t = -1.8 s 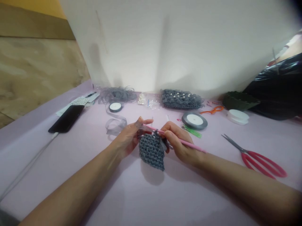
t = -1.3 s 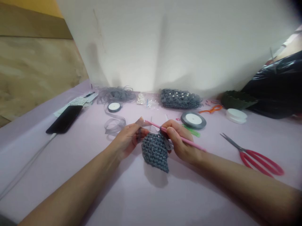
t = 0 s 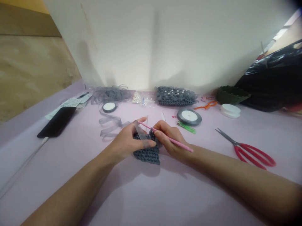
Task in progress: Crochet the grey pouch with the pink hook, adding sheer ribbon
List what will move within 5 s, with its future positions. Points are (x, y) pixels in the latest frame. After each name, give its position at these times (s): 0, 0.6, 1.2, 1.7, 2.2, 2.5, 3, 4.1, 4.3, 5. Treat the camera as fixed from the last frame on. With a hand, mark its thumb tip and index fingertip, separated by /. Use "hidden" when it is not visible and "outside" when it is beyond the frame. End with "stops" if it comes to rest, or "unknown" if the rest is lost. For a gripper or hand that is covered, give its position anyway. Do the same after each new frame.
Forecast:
pink crochet hook: (165, 136) (167, 138) (164, 141) (168, 141) (166, 132) (166, 133) (165, 137) (197, 113) (195, 113) (191, 116)
grey crocheted pouch in progress: (147, 148) (146, 148) (140, 154) (140, 152) (140, 144) (140, 144) (141, 147) (183, 145) (183, 145) (180, 147)
sheer grey ribbon strand: (111, 127) (112, 126) (111, 125) (112, 126) (110, 123) (110, 122) (112, 125) (142, 130) (142, 136) (133, 146)
left hand: (154, 142)/(146, 118) (155, 144)/(146, 118) (153, 143)/(146, 120) (153, 142)/(145, 118) (131, 112)/(139, 117) (142, 124)/(136, 111) (152, 143)/(143, 116) (122, 93)/(153, 101) (86, 91)/(132, 91) (99, 114)/(135, 109)
right hand: (154, 131)/(156, 137) (155, 133)/(158, 139) (155, 138)/(154, 141) (153, 138)/(153, 144) (154, 124)/(157, 134) (154, 125)/(156, 135) (154, 129)/(156, 137) (179, 105)/(184, 121) (179, 104)/(183, 120) (176, 108)/(182, 124)

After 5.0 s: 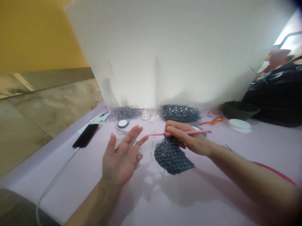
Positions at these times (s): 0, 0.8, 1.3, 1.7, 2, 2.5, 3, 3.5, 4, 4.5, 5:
pink crochet hook: (179, 133) (183, 130) (182, 133) (180, 132) (178, 136) (178, 135) (186, 132) (186, 130) (183, 135) (186, 130) (178, 135)
grey crocheted pouch in progress: (172, 157) (175, 148) (174, 153) (174, 151) (172, 155) (173, 153) (178, 147) (180, 141) (177, 145) (177, 142) (164, 147)
sheer grey ribbon strand: (138, 154) (124, 146) (124, 141) (139, 168) (151, 162) (141, 147) (132, 156) (136, 168) (148, 154) (124, 142) (122, 141)
left hand: (117, 131)/(139, 127) (100, 122)/(109, 117) (146, 121)/(159, 125) (114, 123)/(147, 120) (135, 117)/(153, 108) (144, 128)/(145, 118) (143, 128)/(148, 126) (133, 120)/(151, 113) (150, 112)/(161, 99) (154, 142)/(154, 146) (153, 120)/(155, 118)
right hand: (167, 127)/(174, 139) (169, 125)/(177, 134) (167, 127)/(175, 137) (167, 127)/(175, 136) (164, 131)/(173, 140) (164, 130)/(174, 138) (172, 126)/(179, 134) (173, 126)/(180, 132) (170, 130)/(175, 135) (172, 125)/(177, 131) (168, 128)/(170, 136)

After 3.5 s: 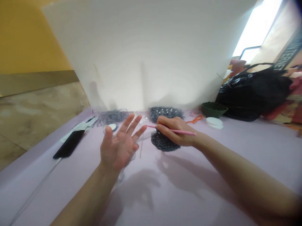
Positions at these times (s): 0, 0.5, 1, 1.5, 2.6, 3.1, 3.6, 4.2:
pink crochet hook: (169, 130) (167, 134) (168, 130) (162, 135) (155, 139) (154, 140) (154, 141) (154, 146)
grey crocheted pouch in progress: (164, 141) (161, 145) (161, 141) (150, 148) (145, 153) (144, 153) (142, 152) (139, 153)
sheer grey ribbon strand: (122, 171) (132, 155) (111, 147) (110, 146) (111, 144) stops
left hand: (118, 124)/(136, 116) (134, 115)/(142, 103) (141, 143)/(141, 148) (139, 122)/(142, 121) (144, 141)/(141, 128) (146, 147)/(139, 126) (147, 145)/(136, 126) (146, 151)/(139, 125)
right hand: (157, 127)/(163, 132) (154, 131)/(160, 135) (156, 126)/(161, 131) (153, 129)/(155, 136) (146, 133)/(150, 141) (145, 136)/(150, 143) (147, 136)/(147, 142) (146, 143)/(148, 146)

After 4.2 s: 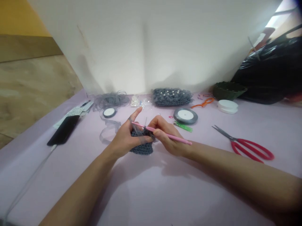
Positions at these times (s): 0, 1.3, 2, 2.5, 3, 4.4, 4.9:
pink crochet hook: (161, 133) (171, 136) (163, 149) (153, 139) (169, 125) (165, 124) (163, 124)
grey crocheted pouch in progress: (142, 141) (138, 142) (140, 136) (140, 132) (141, 138) (140, 144) (139, 141)
left hand: (151, 139)/(141, 109) (151, 140)/(145, 117) (144, 134)/(142, 115) (146, 133)/(134, 109) (151, 132)/(140, 111) (144, 122)/(140, 110) (135, 115)/(142, 110)
right hand: (153, 130)/(153, 133) (157, 133)/(154, 139) (157, 140)/(156, 144) (146, 135)/(148, 136) (152, 120)/(160, 136) (152, 116)/(157, 133) (158, 113)/(155, 130)

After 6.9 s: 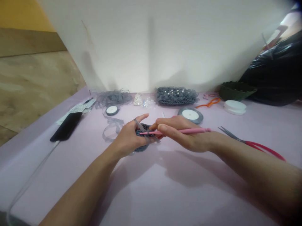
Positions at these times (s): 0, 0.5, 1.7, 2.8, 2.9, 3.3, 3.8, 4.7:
pink crochet hook: (175, 132) (179, 135) (160, 147) (162, 145) (162, 144) (165, 139) (169, 139) (165, 133)
grey crocheted pouch in progress: (143, 138) (143, 138) (144, 132) (142, 149) (142, 149) (143, 144) (141, 142) (146, 146)
left hand: (158, 139)/(148, 114) (155, 138)/(152, 128) (146, 134)/(145, 111) (150, 149)/(158, 132) (149, 148)/(158, 130) (149, 139)/(151, 119) (147, 138)/(150, 124) (147, 142)/(144, 112)
right hand: (158, 126)/(154, 139) (157, 129)/(156, 138) (148, 136)/(150, 138) (149, 143)/(151, 142) (149, 142)/(152, 142) (152, 137)/(155, 137) (156, 138)/(149, 136) (153, 127)/(157, 138)

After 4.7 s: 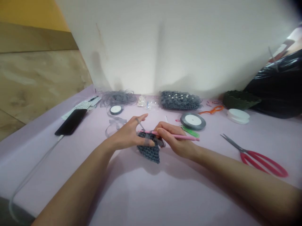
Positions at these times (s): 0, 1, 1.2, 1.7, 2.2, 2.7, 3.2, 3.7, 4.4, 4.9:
pink crochet hook: (169, 136) (167, 135) (166, 140) (172, 137) (170, 137) (173, 137) (175, 137) (178, 137) (169, 131) (168, 130)
grey crocheted pouch in progress: (149, 147) (153, 142) (155, 141) (148, 145) (154, 145) (148, 146) (140, 143) (133, 147) (148, 148) (152, 146)
left hand: (150, 143)/(148, 114) (158, 134)/(150, 117) (161, 135)/(156, 123) (153, 137)/(158, 125) (159, 137)/(157, 119) (153, 135)/(157, 122) (145, 131)/(153, 122) (139, 140)/(150, 131) (153, 143)/(159, 135) (160, 142)/(168, 137)
right hand: (157, 128)/(161, 139) (156, 128)/(161, 135) (156, 131)/(160, 136) (161, 135)/(162, 136) (162, 135)/(162, 136) (163, 135)/(163, 135) (163, 134)/(163, 134) (164, 138)/(167, 140) (158, 127)/(160, 136) (157, 122)/(163, 134)

